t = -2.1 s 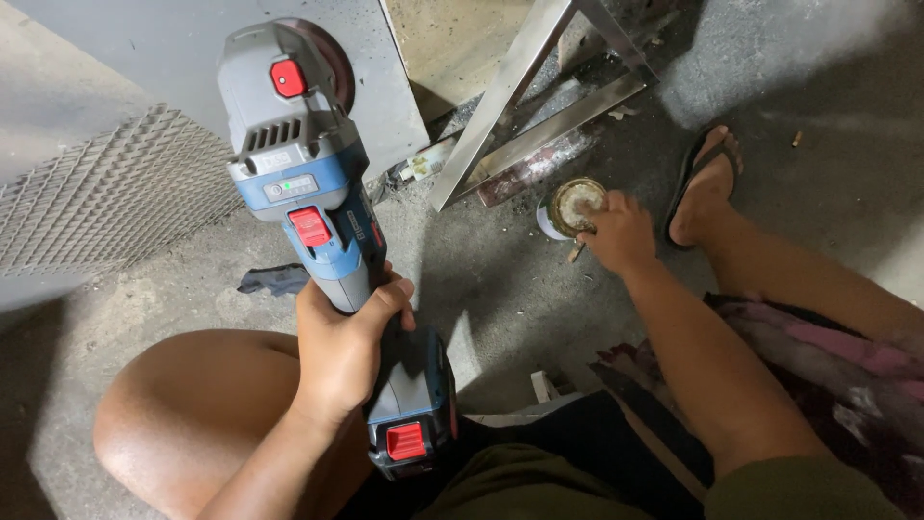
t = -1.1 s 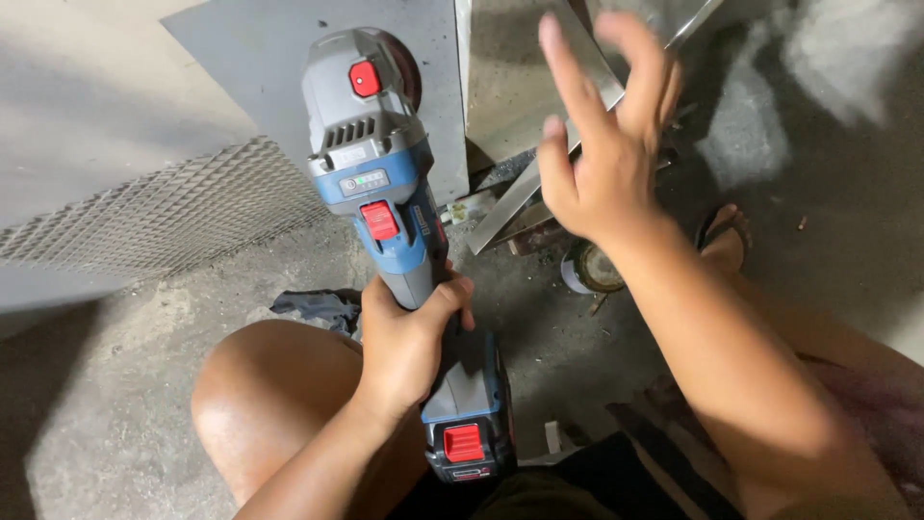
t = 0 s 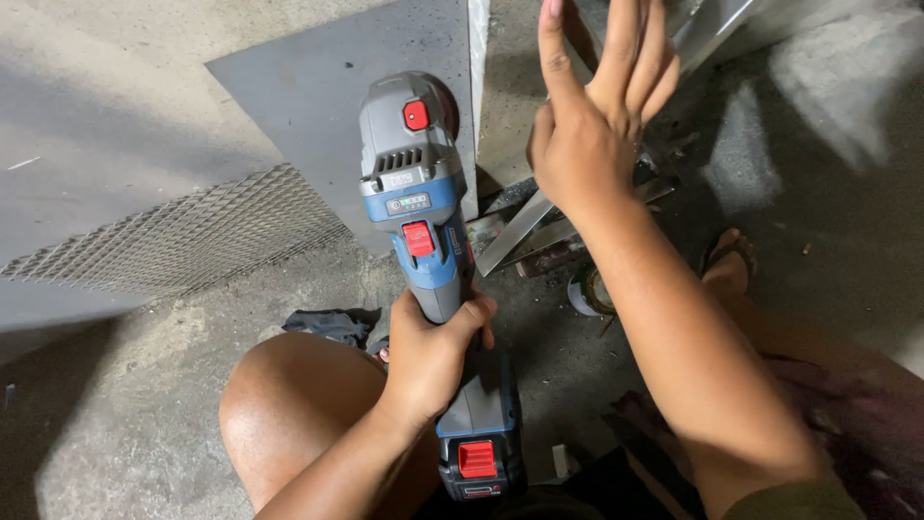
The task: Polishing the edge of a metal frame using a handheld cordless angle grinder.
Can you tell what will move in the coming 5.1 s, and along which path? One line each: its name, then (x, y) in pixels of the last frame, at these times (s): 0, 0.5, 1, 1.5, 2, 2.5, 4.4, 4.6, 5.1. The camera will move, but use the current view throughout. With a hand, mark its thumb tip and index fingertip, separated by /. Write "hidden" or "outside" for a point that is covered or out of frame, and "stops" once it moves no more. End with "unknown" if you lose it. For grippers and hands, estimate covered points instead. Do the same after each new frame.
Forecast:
blue and grey cordless angle grinder: (429, 257) (437, 257) (448, 247) (472, 245) (486, 251) (508, 260) (557, 238) (570, 242) (552, 182)
maroon and pink cloth: (852, 422) (852, 422) (852, 422) (852, 422) (852, 422) (753, 463) (746, 401) (744, 401) (769, 386)
left hand: (482, 309)/(476, 292) (491, 308)/(485, 295) (497, 298)/(491, 291) (511, 300)/(489, 279) (514, 313)/(496, 287) (520, 321)/(503, 288) (533, 324)/(508, 232) (539, 332)/(524, 249) (532, 294)/(505, 218)
right hand: (555, 97)/(537, 2) (572, 96)/outside (575, 88)/outside (653, 128)/(628, 60) (707, 380)/(744, 252) (675, 391)/(695, 393) (864, 428)/(860, 435) (900, 386)/(875, 383) (486, 170)/(529, 135)

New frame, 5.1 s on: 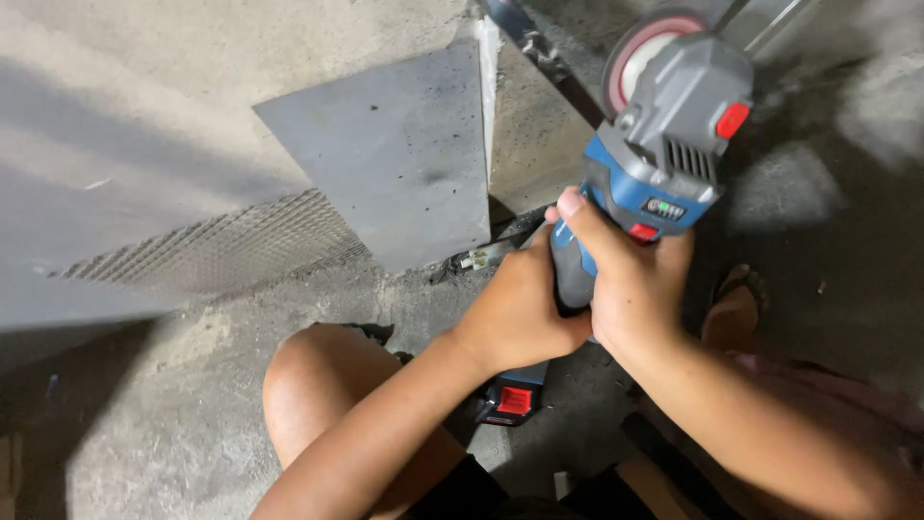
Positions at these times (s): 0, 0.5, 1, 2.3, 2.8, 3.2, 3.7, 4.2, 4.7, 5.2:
blue and grey cordless angle grinder: (624, 214) (618, 224) (606, 192) (582, 209) (580, 210) (586, 218) (567, 207) (580, 213) (570, 207) (567, 207)
left hand: (597, 316)/(566, 243) (593, 318)/(565, 248) (585, 291)/(560, 233) (558, 288)/(554, 242) (573, 283)/(550, 231) (576, 289)/(550, 235) (578, 284)/(547, 233) (568, 294)/(548, 238) (554, 288)/(536, 227) (545, 282)/(531, 230)
right hand: (567, 199)/(607, 171) (563, 212)/(608, 175) (547, 174)/(614, 145) (531, 191)/(600, 146) (529, 197)/(598, 151) (546, 199)/(602, 167) (525, 198)/(589, 135) (541, 199)/(583, 157) (529, 190)/(575, 151) (513, 183)/(568, 144)

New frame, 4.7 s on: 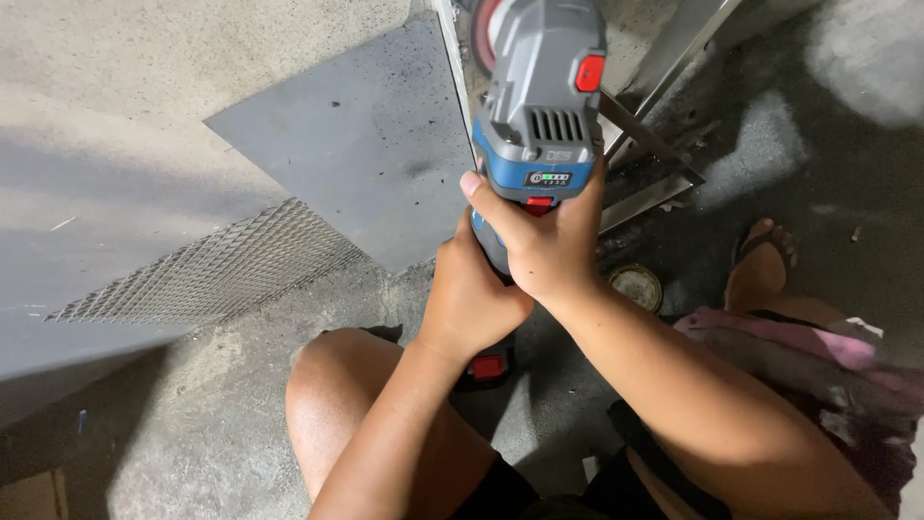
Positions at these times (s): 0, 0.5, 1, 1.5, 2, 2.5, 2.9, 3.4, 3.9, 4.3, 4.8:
blue and grey cordless angle grinder: (528, 192) (525, 192) (522, 195) (539, 197) (545, 202) (539, 195) (543, 197) (550, 203) (546, 196) (539, 194) (527, 184)
right hand: (477, 182)/(515, 134) (461, 178)/(509, 128) (463, 182)/(512, 130) (485, 183)/(527, 147) (492, 187)/(532, 157) (480, 183)/(525, 140) (482, 181)/(520, 147) (488, 185)/(525, 150) (484, 184)/(531, 143) (477, 179)/(522, 138) (459, 174)/(518, 118)

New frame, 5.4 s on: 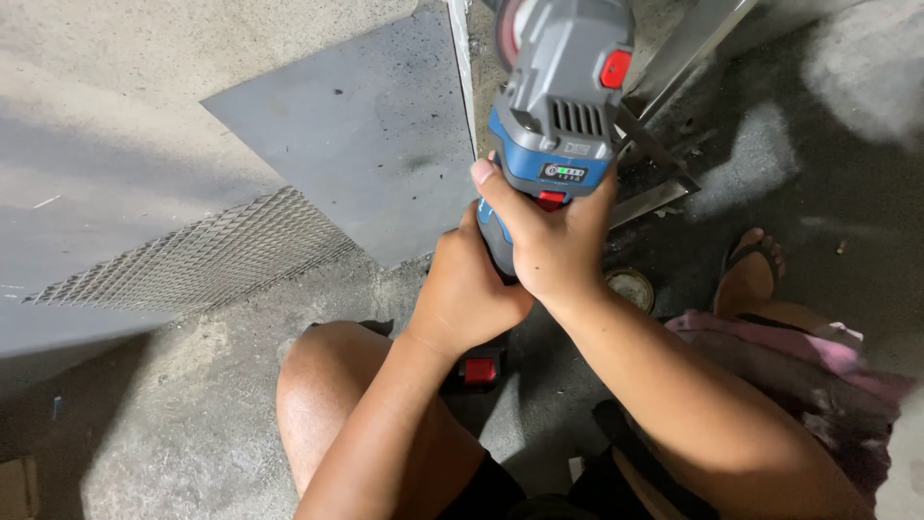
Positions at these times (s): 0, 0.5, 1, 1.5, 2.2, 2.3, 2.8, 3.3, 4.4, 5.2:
blue and grey cordless angle grinder: (541, 185) (540, 184) (544, 188) (550, 195) (532, 189) (535, 193) (546, 196) (540, 197) (543, 205) (552, 204)
left hand: (515, 275)/(505, 223) (518, 274)/(506, 221) (523, 275)/(510, 217) (527, 279)/(509, 213) (535, 272)/(513, 209) (533, 275)/(513, 213) (528, 282)/(516, 226) (531, 277)/(516, 231) (545, 283)/(524, 233) (540, 286)/(519, 224)
right hand: (475, 164)/(525, 131) (476, 168)/(522, 126) (474, 173)/(520, 133) (485, 180)/(530, 137) (470, 175)/(528, 118) (474, 179)/(523, 123) (482, 180)/(538, 134) (473, 185)/(515, 140) (478, 199)/(530, 144) (489, 193)/(536, 149)

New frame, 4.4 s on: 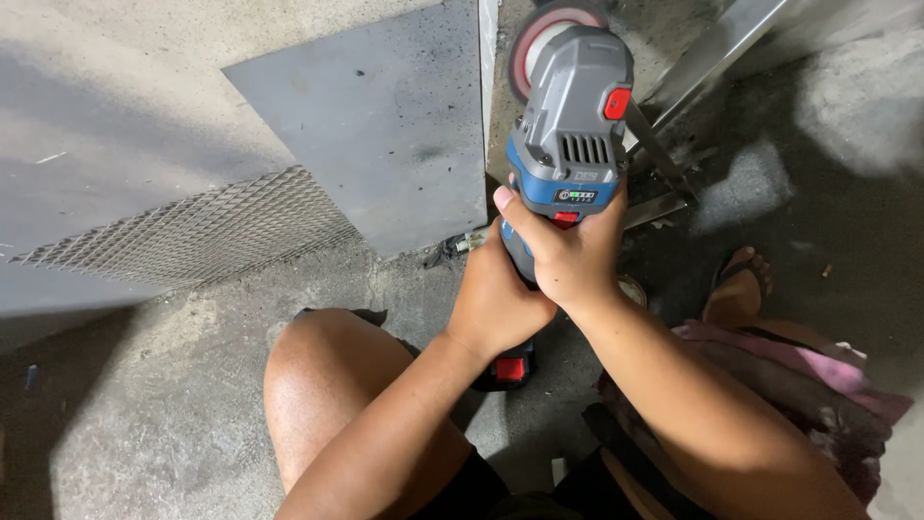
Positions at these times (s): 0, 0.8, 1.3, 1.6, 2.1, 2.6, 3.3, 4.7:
blue and grey cordless angle grinder: (554, 205) (563, 205) (567, 205) (562, 198) (563, 195) (561, 208) (553, 197) (564, 187)
left hand: (551, 282)/(532, 233) (545, 286)/(526, 224) (542, 286)/(525, 223) (535, 276)/(520, 225) (531, 276)/(516, 214) (535, 282)/(519, 226) (547, 273)/(522, 217) (556, 269)/(528, 211)
right hand: (492, 196)/(548, 144) (504, 190)/(553, 150) (504, 182)/(541, 156) (500, 178)/(538, 150) (497, 172)/(536, 141) (501, 188)/(535, 154) (485, 188)/(527, 143) (491, 170)/(527, 146)

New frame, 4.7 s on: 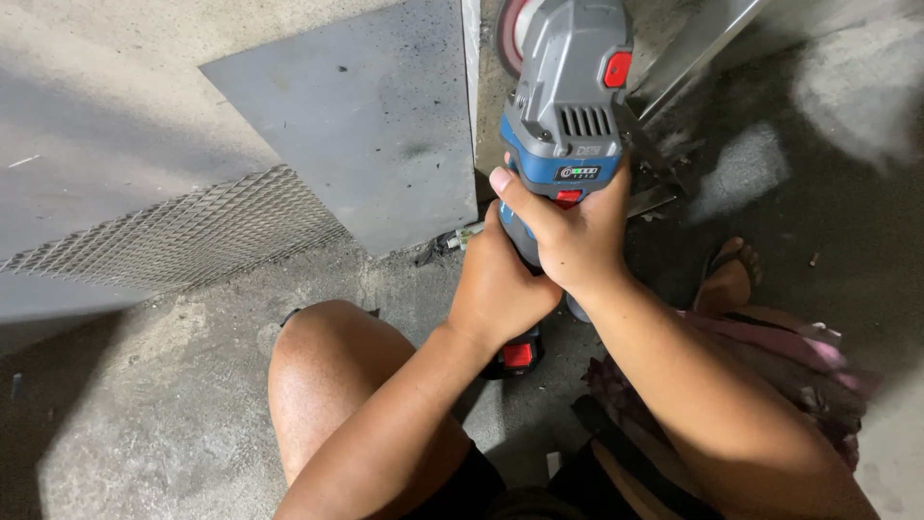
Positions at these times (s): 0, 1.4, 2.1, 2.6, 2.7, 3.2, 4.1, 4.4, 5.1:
left hand: (550, 265)/(521, 209) (540, 255)/(517, 206) (537, 257)/(502, 188) (540, 267)/(505, 205) (541, 261)/(503, 200) (539, 263)/(502, 203) (543, 265)/(509, 206) (540, 263)/(506, 209) (552, 279)/(518, 226)
right hand: (484, 168)/(519, 143) (476, 160)/(518, 123) (470, 161)/(511, 122) (485, 167)/(526, 130) (479, 163)/(529, 120) (483, 173)/(530, 131) (488, 170)/(534, 135) (472, 173)/(513, 133) (495, 186)/(537, 149)

